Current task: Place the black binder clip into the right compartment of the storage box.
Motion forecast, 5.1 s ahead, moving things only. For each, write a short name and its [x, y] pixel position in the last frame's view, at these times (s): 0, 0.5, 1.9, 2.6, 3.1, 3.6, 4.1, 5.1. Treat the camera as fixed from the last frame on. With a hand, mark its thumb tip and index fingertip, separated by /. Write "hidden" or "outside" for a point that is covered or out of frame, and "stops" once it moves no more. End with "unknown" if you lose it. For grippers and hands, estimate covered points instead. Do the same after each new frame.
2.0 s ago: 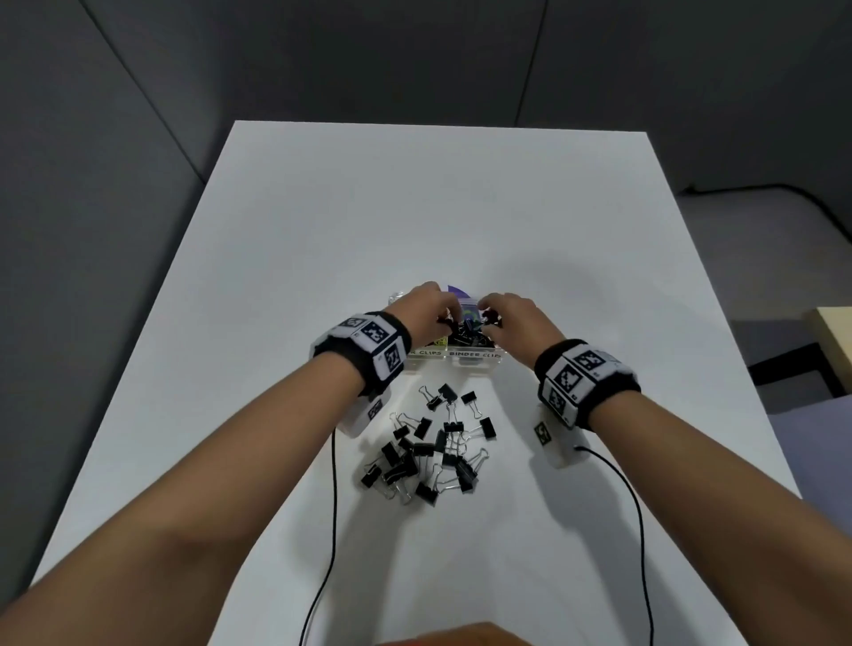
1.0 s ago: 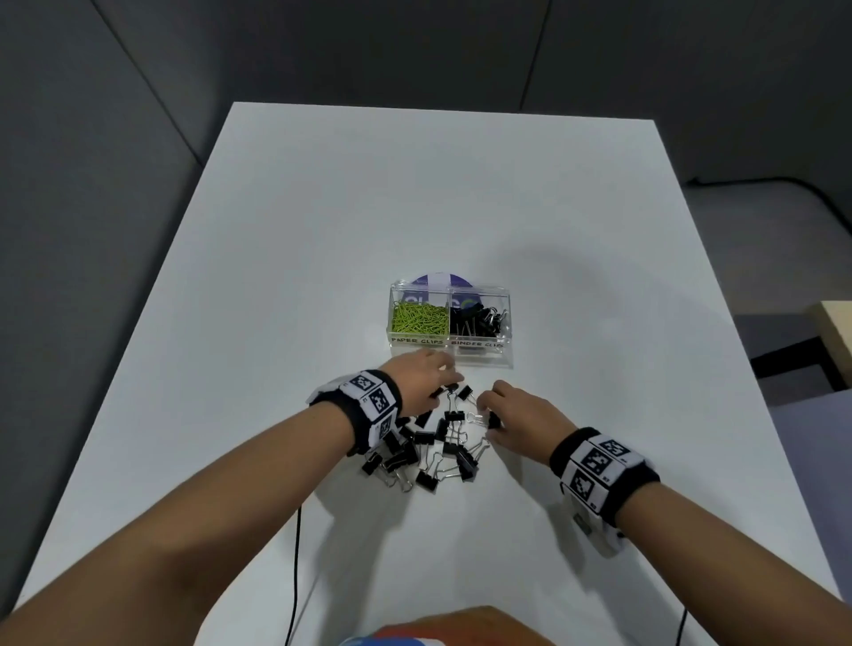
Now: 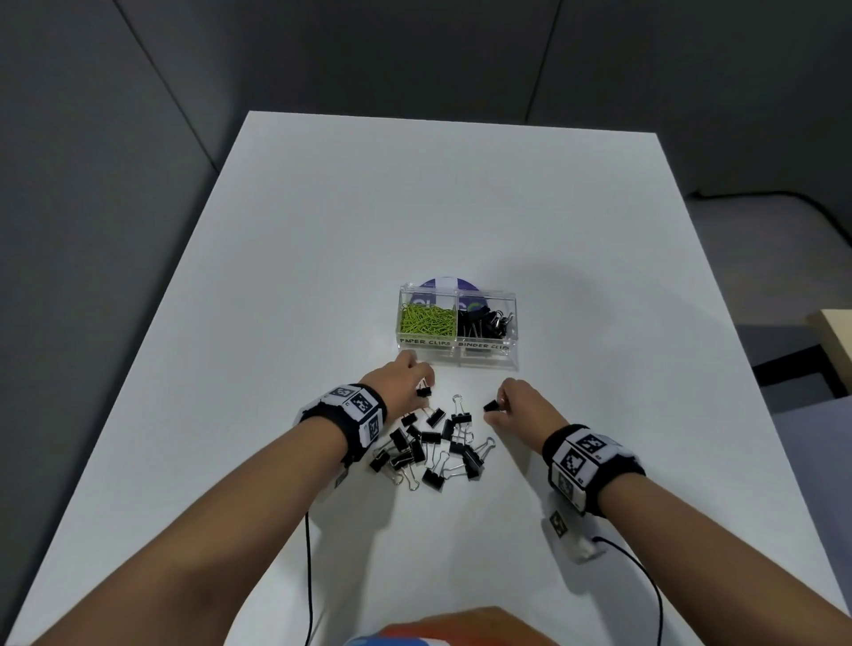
black binder clip: [423, 392] [437, 391] [422, 395] [451, 302] hidden hidden hidden hidden
bunch of black binder clips: [399, 452] [399, 452] [399, 452] [399, 452] [399, 452] [405, 451] [415, 416] [410, 402]
bunch of black binder clips: [470, 459] [470, 459] [470, 459] [470, 459] [470, 459] [470, 459] [483, 411] hidden
left hand: [429, 398]/[428, 379] [424, 393]/[423, 370] [428, 408]/[419, 385] [458, 308]/[459, 301] [471, 321]/[479, 300] [401, 477]/[423, 411] [422, 420]/[421, 398] [396, 381]/[415, 380]
right hand: [487, 411]/[502, 406] [489, 410]/[493, 415] [441, 392]/[473, 389] [485, 308]/[498, 300] [506, 374]/[504, 359] [463, 494]/[451, 411] [485, 422]/[482, 406] [494, 397]/[494, 404]

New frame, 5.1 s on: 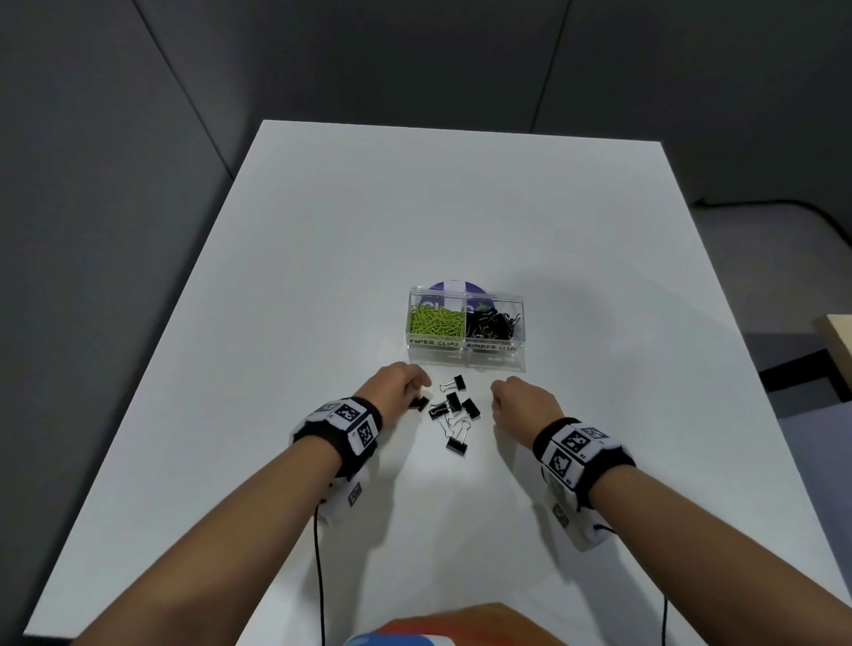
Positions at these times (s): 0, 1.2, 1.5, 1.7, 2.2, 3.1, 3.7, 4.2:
black binder clip: [459, 382] [459, 382] [459, 382] [459, 382] [459, 382] [459, 382] [455, 396] [470, 406]
black binder clip: [470, 408] [470, 408] [470, 408] [470, 408] [470, 408] [483, 391] hidden hidden
left hand: [405, 380]/[423, 380] [439, 321]/[455, 329] [462, 288]/[482, 271] [484, 298]/[498, 275] [449, 367]/[459, 366] [417, 387]/[425, 384] [445, 405]/[431, 394] [435, 401]/[432, 385]
right hand: [501, 397]/[501, 404] [527, 364]/[529, 366] [508, 302]/[502, 300] [516, 299]/[504, 290] [484, 392]/[473, 383] [483, 385]/[475, 379] [467, 393]/[456, 385] [479, 402]/[476, 388]

